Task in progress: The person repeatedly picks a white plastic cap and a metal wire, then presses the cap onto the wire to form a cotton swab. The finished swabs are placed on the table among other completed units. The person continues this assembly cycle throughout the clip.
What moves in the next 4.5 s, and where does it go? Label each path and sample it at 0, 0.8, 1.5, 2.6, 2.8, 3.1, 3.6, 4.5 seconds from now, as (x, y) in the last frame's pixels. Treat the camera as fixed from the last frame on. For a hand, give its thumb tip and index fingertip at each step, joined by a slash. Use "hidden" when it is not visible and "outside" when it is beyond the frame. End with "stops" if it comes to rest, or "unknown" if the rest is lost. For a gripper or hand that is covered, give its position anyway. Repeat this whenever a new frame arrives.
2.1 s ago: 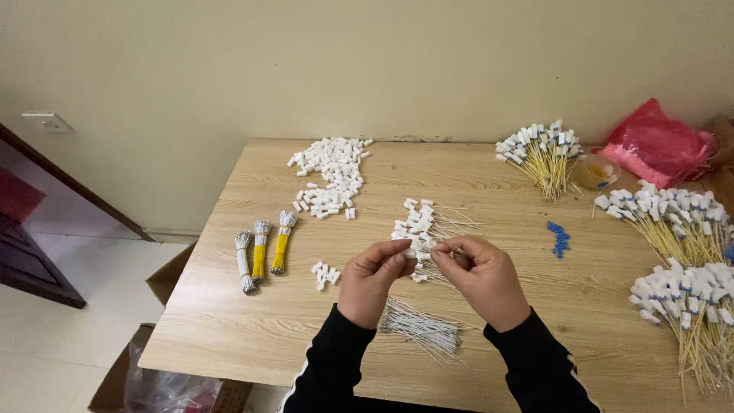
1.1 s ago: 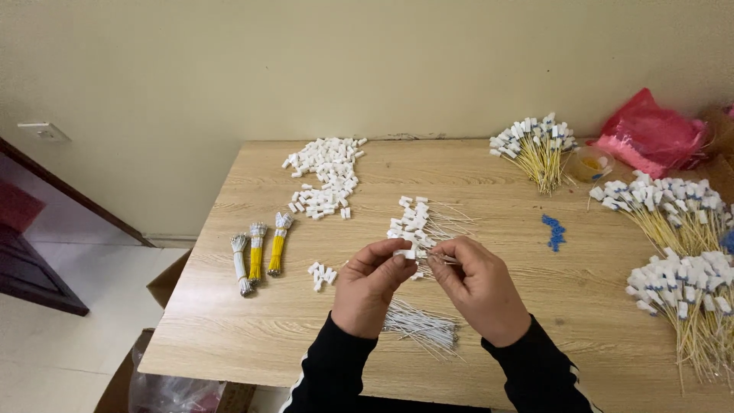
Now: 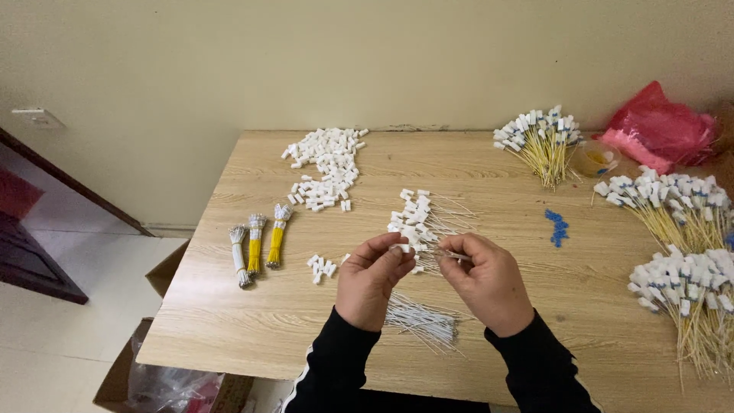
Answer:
small bunch of white wires: (452, 255) (446, 257) (428, 239) (421, 241) (425, 246) (429, 245) stops
left hand: (400, 251)/(399, 236) (405, 250)/(406, 239) (406, 240)/(399, 226) (393, 243)/(395, 233) (413, 252)/(414, 242) (406, 251)/(410, 245) (391, 247)/(397, 232) (391, 246)/(393, 236)
right hand: (443, 257)/(441, 250) (435, 256)/(434, 254) (427, 245)/(420, 238) (421, 250)/(416, 249) (425, 250)/(420, 250) (427, 250)/(422, 249) (427, 253)/(424, 254) (422, 253)/(423, 256)

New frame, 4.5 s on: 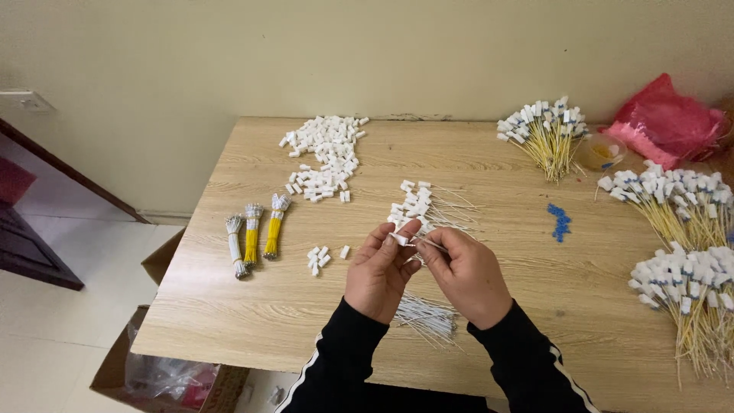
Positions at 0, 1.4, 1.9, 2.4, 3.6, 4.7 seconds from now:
white plastic cap: (344, 251) hidden hidden hidden (405, 240) hidden
small bunch of white wires: (431, 243) (429, 224) (421, 231) (426, 231) (429, 241) (430, 225)
left hand: (391, 238)/(393, 228) (345, 265)/(344, 252) (407, 239)/(407, 229) (406, 239)/(408, 240) (399, 242)/(404, 225) (323, 253)/(316, 250)
right hand: (423, 246)/(424, 249) (424, 229)/(421, 229) (422, 237)/(420, 245) (428, 234)/(422, 247) (417, 244)/(419, 239) (429, 226)/(427, 226)

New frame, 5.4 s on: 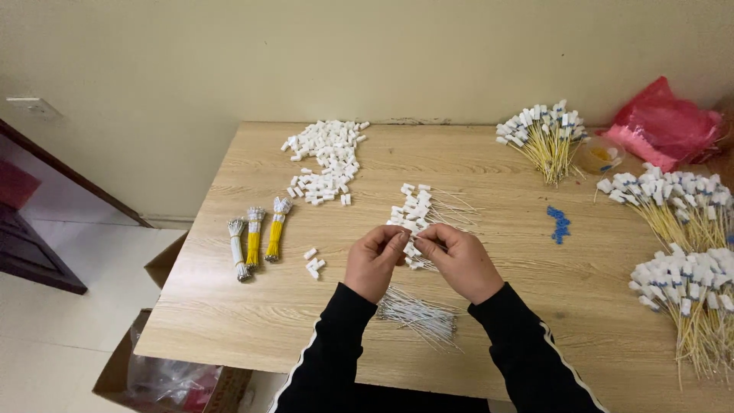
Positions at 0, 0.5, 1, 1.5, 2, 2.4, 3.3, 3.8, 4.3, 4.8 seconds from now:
left hand: (405, 236)/(408, 232) (402, 238)/(406, 237) (393, 242)/(394, 232) (392, 242)/(396, 233) (390, 238)/(396, 231) stops

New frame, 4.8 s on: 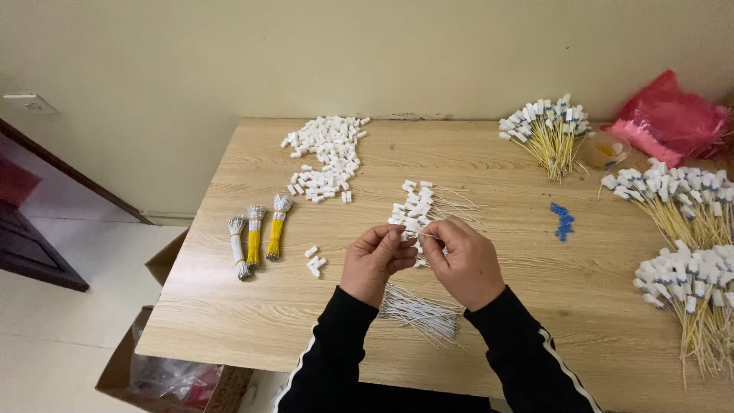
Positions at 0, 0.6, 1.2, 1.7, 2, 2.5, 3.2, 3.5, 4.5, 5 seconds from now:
white plastic cap: hidden hidden hidden hidden hidden (396, 228) (400, 237) (401, 238) (411, 224) (409, 233)
small bunch of white wires: (428, 236) (430, 237) (422, 233) (427, 218) (426, 213) (428, 225) (428, 237) (422, 241) (422, 223) hidden
left hand: (395, 233)/(403, 228) (399, 236)/(404, 231) (405, 233)/(407, 226) (312, 278)/(309, 260) (319, 254)/(315, 252) (392, 234)/(391, 219) (391, 242)/(396, 230) (392, 242)/(399, 232) (401, 226)/(405, 218) (399, 233)/(404, 227)
right hand: (425, 236)/(424, 237) (426, 238)/(423, 239) (419, 235)/(420, 239) (428, 223)/(423, 218) (428, 218)/(423, 214) (430, 230)/(426, 229) (427, 240)/(426, 242) (421, 243)/(421, 246) (419, 226)/(422, 225) (419, 232)/(421, 231)

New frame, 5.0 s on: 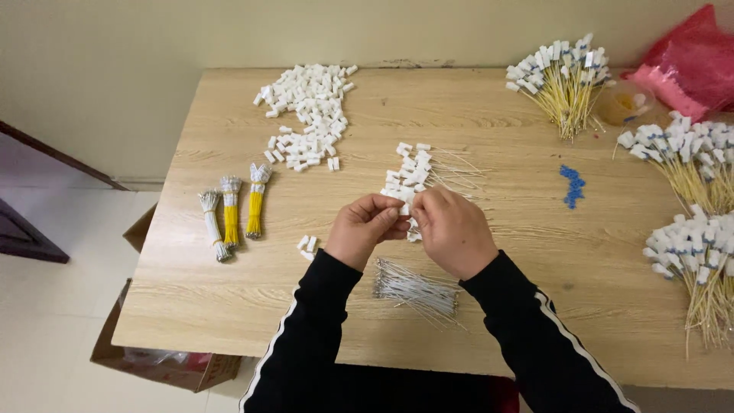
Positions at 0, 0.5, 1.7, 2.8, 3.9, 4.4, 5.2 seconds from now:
left hand: (394, 211)/(399, 204) (394, 212)/(399, 203) (386, 194)/(387, 187) (315, 243)/(307, 233) (384, 225)/(391, 210) (387, 226)/(394, 212) (392, 218)/(398, 208)
right hand: (416, 212)/(419, 211) (413, 210)/(420, 211) (426, 216)/(429, 210) (430, 220)/(425, 214) (425, 236)/(425, 235) (418, 238)/(422, 239) (414, 223)/(414, 226)

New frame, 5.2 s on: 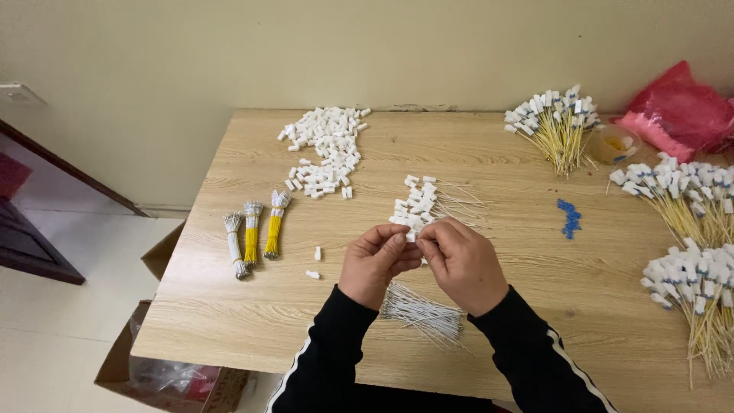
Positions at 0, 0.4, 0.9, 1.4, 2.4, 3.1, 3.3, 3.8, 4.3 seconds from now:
small bunch of white wires: hidden hidden hidden (420, 277) (438, 260) (466, 222) (504, 202) (426, 241) (413, 254)
left hand: (401, 238)/(407, 229) (351, 255)/(345, 235) (320, 277)/(323, 265) (354, 250)/(353, 246) (383, 261)/(392, 261) (384, 239)/(388, 244) (370, 235)/(368, 239) (406, 242)/(405, 233) (402, 219)/(415, 215)
right hand: (421, 240)/(421, 243) (425, 242)/(421, 234) (416, 323)/(422, 316) (428, 276)/(418, 271) (435, 245)/(428, 241) (461, 226)/(453, 227) (505, 204)/(492, 209) (430, 249)/(426, 248) (412, 257)/(412, 258)

